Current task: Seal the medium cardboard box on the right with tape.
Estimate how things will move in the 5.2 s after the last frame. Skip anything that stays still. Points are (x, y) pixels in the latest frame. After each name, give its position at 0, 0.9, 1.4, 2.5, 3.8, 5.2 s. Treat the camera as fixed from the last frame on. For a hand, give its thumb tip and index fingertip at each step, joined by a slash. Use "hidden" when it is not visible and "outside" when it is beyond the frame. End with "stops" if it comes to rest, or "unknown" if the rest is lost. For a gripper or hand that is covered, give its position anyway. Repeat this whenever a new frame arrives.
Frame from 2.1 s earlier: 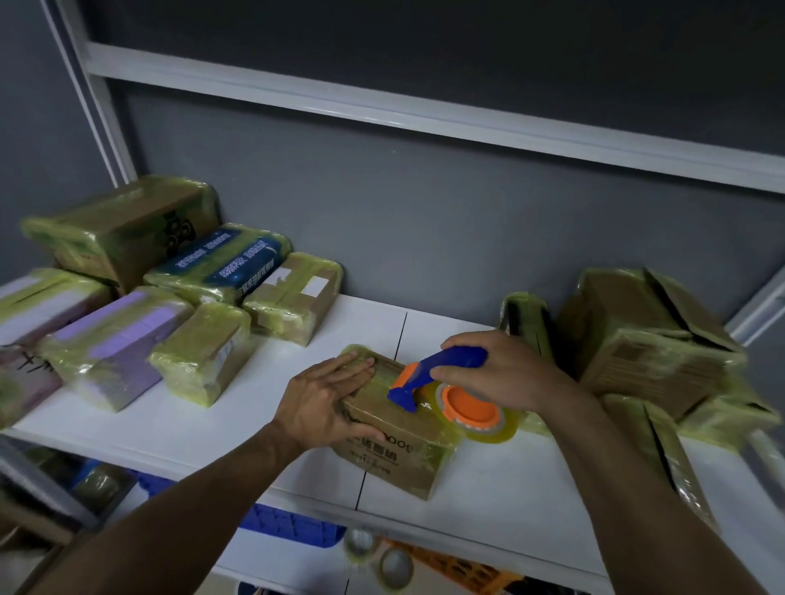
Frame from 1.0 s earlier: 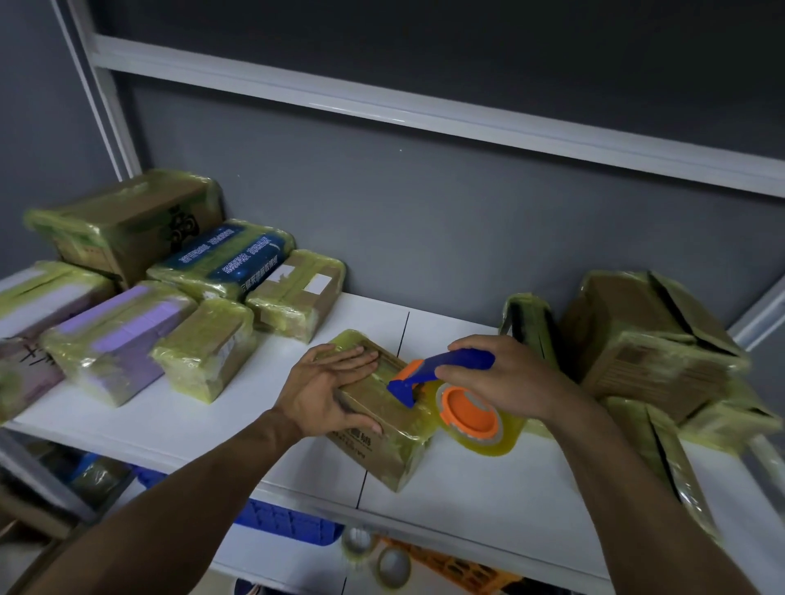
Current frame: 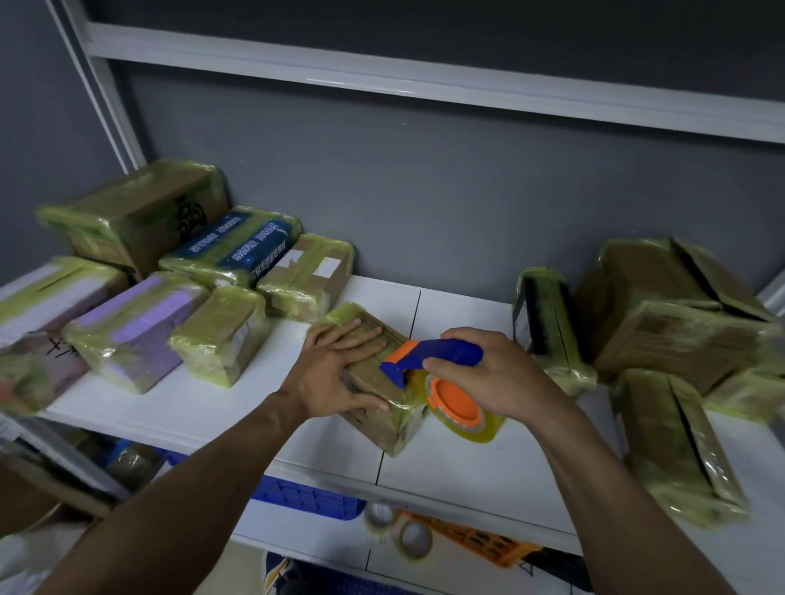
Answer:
small taped brown cardboard box: (370, 378) (377, 374) (383, 373) (381, 372) (391, 368) (384, 360)
blue and orange tape dispenser: (442, 379) (467, 401) (489, 415) (477, 452) (469, 483) (457, 455)
left hand: (388, 406)/(385, 337) (410, 424)/(410, 346) (412, 409)/(411, 346) (413, 412)/(426, 364) (448, 411)/(421, 356) (418, 403)/(420, 355)
right hand: (428, 358)/(436, 354) (455, 382)/(463, 362) (475, 394)/(487, 374) (461, 437)/(465, 406) (452, 468)/(460, 457) (430, 438)/(455, 446)

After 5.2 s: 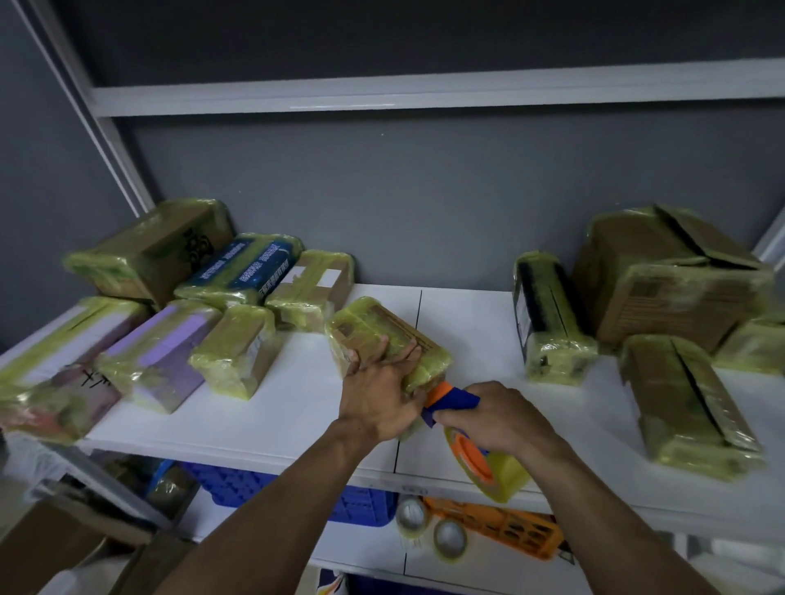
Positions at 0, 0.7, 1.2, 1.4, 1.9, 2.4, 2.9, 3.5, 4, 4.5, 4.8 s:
small taped brown cardboard box: (386, 351) (402, 350) (414, 341) stops
blue and orange tape dispenser: (464, 429) (503, 402) (509, 401) (501, 401) (486, 414) (486, 414) (468, 420) (467, 411) (441, 361) (440, 353) (441, 350)
left hand: (422, 386)/(420, 342) (421, 388)/(410, 345) (419, 376)/(411, 338) (402, 376)/(417, 336) (435, 371)/(442, 370) (433, 383)/(437, 373) (400, 374)/(404, 374) (349, 370)/(354, 365) (356, 360)/(351, 361) (375, 369)/(376, 363) (381, 365)/(375, 367)
right hand: (435, 416)/(461, 423) (490, 392)/(508, 417) (499, 399)/(505, 417) (495, 404)/(500, 412) (483, 425)/(483, 417) (486, 418)/(495, 424) (469, 422)/(487, 431) (459, 414)/(491, 421) (415, 370)/(468, 350) (416, 365)/(458, 328) (417, 361)/(458, 325)

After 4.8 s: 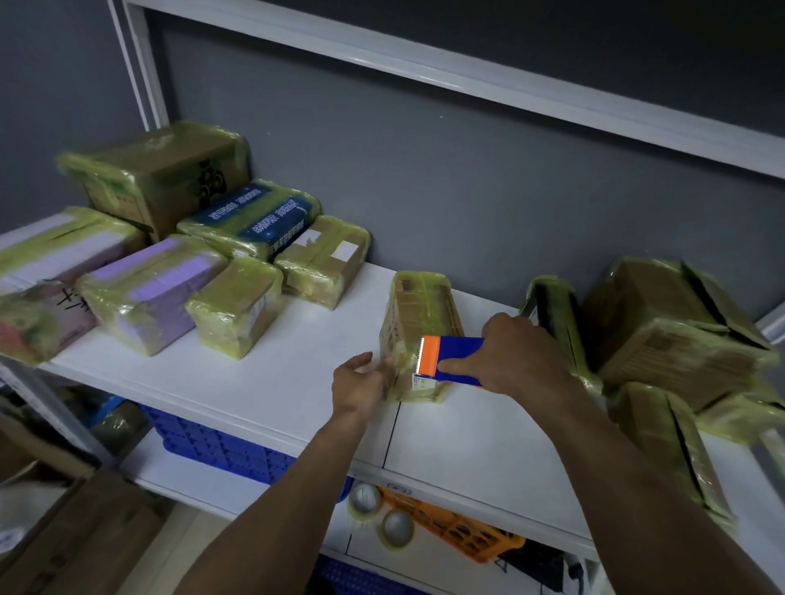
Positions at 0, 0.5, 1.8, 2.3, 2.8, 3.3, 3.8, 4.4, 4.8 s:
blue and orange tape dispenser: (466, 361) (464, 365) (491, 368) (495, 366) (493, 366) (506, 376) (503, 386) (500, 394) (522, 399)
left hand: (392, 357)/(384, 358) (393, 356)/(394, 342) (407, 368)/(409, 331) (421, 376)/(421, 344) (414, 361)/(428, 349) (407, 364)/(424, 347) (423, 372)/(430, 353) (429, 377)/(435, 363) (416, 391)/(447, 361)
right hand: (439, 366)/(488, 339) (439, 371)/(486, 345) (474, 374)/(506, 353) (471, 371)/(514, 350) (468, 373)/(512, 354) (482, 383)/(528, 364) (478, 391)/(524, 374) (483, 398)/(520, 378) (501, 402)/(545, 388)

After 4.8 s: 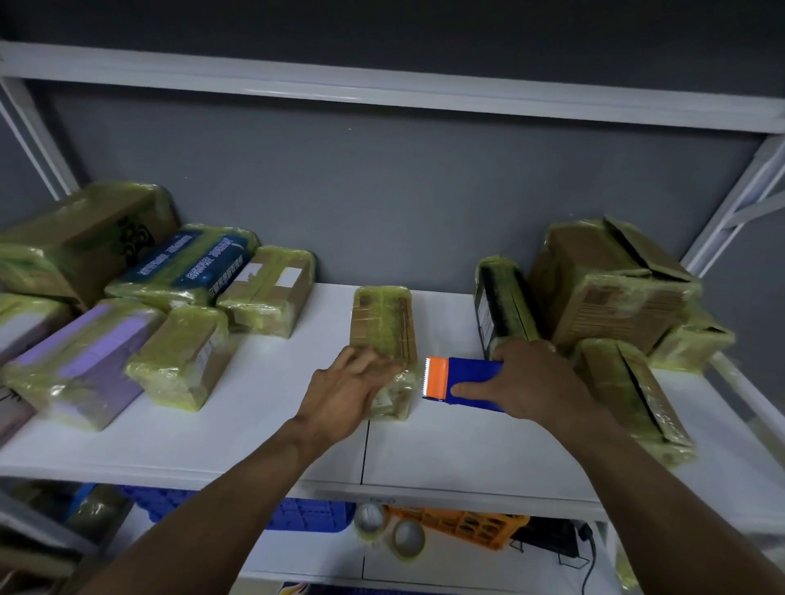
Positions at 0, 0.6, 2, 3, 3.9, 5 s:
blue and orange tape dispenser: (473, 383) (460, 384) (482, 398) (439, 386) (436, 376) (486, 392)
left hand: (376, 400)/(399, 363) (375, 371)/(378, 367) (388, 377)/(387, 361) (402, 375)/(376, 332) (405, 370)/(372, 327) (329, 367)/(341, 314)
right hand: (454, 390)/(493, 367) (441, 393)/(479, 376) (461, 400)/(498, 391) (414, 384)/(457, 383) (424, 373)/(461, 378) (482, 370)/(491, 399)

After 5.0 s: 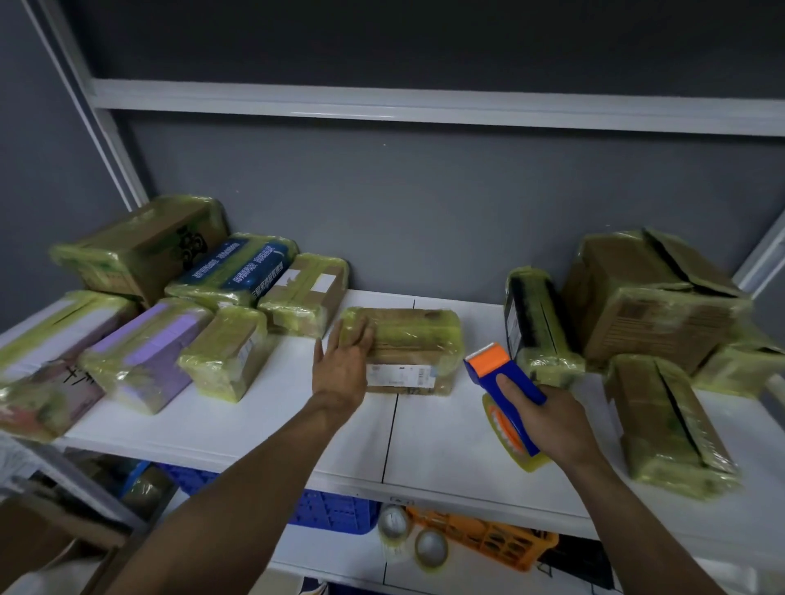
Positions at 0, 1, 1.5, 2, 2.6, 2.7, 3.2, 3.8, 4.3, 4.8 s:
small taped brown cardboard box: (400, 351) (424, 357) (423, 354) stops
blue and orange tape dispenser: (508, 400) (500, 397) (489, 410) (472, 417) (464, 424) (464, 423) (474, 413) (446, 366) stops
left hand: (356, 368)/(369, 318) (401, 393)/(418, 354) (399, 378)/(411, 345) (409, 382)/(419, 389) (408, 387)/(416, 390) (404, 383)/(412, 386) (373, 370)/(374, 371) (351, 352)/(356, 346) (371, 365)/(372, 363) (388, 365)/(378, 363)
right hand: (503, 378)/(514, 408) (498, 379)/(503, 404) (482, 399)/(496, 419) (469, 416)/(482, 424) (457, 424)/(476, 431) (457, 423)/(474, 430) (462, 412)/(496, 423) (420, 372)/(468, 358) (416, 368)/(463, 340) (418, 369)/(467, 354)

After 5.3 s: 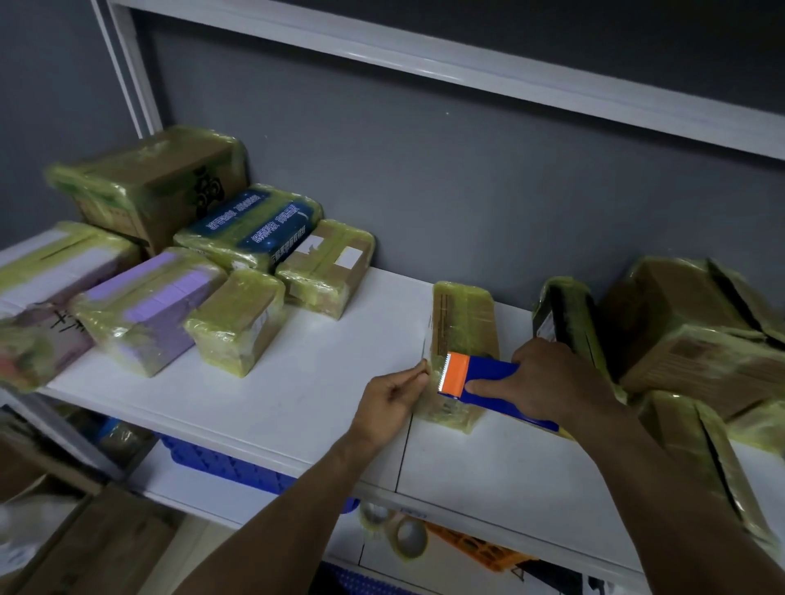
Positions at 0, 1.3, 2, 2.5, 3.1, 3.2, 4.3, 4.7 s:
blue and orange tape dispenser: (492, 384) (523, 395) (546, 404) (547, 406) (577, 430) (587, 434) (522, 407) (517, 398)
left hand: (421, 379)/(424, 358) (444, 383)/(442, 354) (434, 368)/(452, 350) (477, 379)/(478, 358) (440, 364)/(462, 352) (443, 367)/(467, 355) (479, 381)/(484, 369) (472, 380)/(480, 365)
right hand: (468, 384)/(513, 378) (498, 394)/(544, 392) (525, 403)/(559, 398) (525, 400)/(565, 402) (556, 423)/(596, 438) (566, 428)/(608, 441) (498, 398)/(545, 406) (497, 394)/(543, 395)

